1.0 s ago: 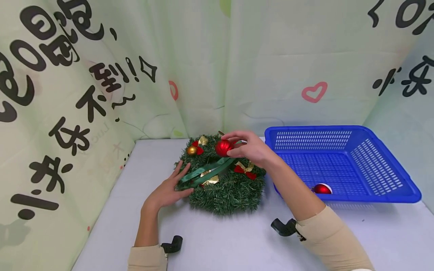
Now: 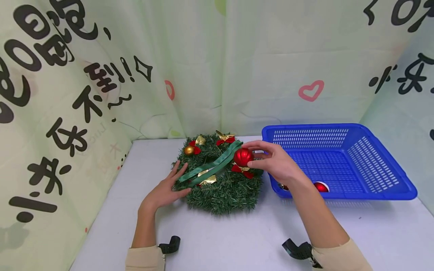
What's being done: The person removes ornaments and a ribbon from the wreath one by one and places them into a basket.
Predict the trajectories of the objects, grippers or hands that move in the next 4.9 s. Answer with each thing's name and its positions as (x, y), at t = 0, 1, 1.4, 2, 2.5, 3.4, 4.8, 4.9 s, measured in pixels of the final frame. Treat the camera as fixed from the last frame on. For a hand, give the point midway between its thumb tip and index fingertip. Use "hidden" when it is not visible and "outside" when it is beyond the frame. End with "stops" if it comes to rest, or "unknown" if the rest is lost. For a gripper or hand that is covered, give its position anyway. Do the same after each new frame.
red ribbed ball ornament: (243, 157) (277, 160) (286, 161) (295, 163) (300, 168) (303, 178) stops
right hand: (250, 155) (282, 158) (291, 158) (298, 161) (301, 168) (304, 178) (301, 176) (301, 176)

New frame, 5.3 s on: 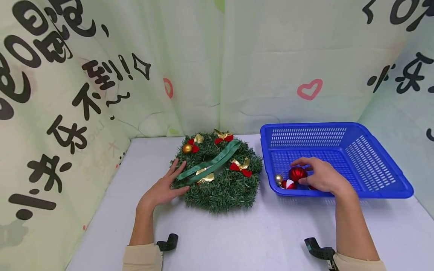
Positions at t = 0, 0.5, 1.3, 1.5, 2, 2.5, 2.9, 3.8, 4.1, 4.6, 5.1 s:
right hand: (299, 173) (297, 170) (292, 152) (292, 148) (286, 145) (273, 147) (256, 145) (225, 139) (213, 137) (200, 140) (197, 143)

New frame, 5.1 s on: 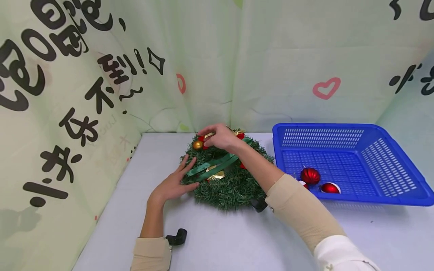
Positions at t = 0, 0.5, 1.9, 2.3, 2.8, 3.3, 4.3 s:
orange-gold ball ornament: (197, 145) (197, 145) (197, 146) (197, 143) (197, 142) (199, 142) (211, 147)
right hand: (207, 140) (204, 143) (203, 145) (203, 143) (203, 141) (206, 141) (218, 146)

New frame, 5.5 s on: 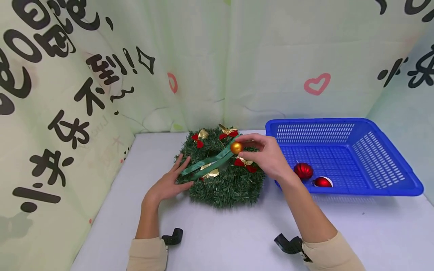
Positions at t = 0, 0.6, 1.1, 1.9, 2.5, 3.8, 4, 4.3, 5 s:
orange-gold ball ornament: (237, 148) (254, 147) (269, 147) (287, 149) (291, 154) (288, 163) (288, 164) stops
right hand: (242, 148) (260, 146) (275, 145) (293, 147) (295, 153) (291, 163) (291, 164) stops

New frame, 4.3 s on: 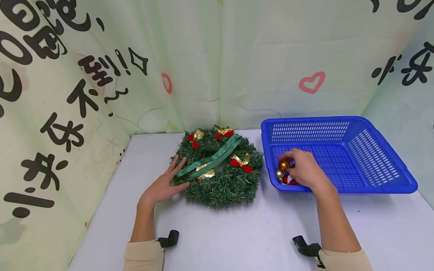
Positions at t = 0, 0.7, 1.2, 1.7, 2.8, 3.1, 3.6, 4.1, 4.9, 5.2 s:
right hand: (287, 164) (286, 165) (286, 166) (285, 164) (278, 150) (265, 148) (243, 137) (235, 130) (239, 136) (239, 138)

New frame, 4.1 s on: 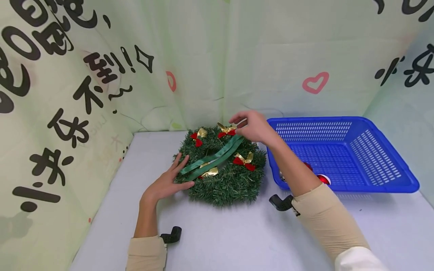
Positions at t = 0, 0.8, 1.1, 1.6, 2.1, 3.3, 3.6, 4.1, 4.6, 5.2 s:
green satin ribbon: (213, 160) (213, 160) (213, 160) (213, 160) (212, 160) (214, 158) (215, 158) (222, 155) (229, 149) (240, 144)
right hand: (239, 128) (242, 135) (242, 137) (243, 138) (240, 136) (243, 133) (247, 133) (256, 129) (265, 125) (277, 117)

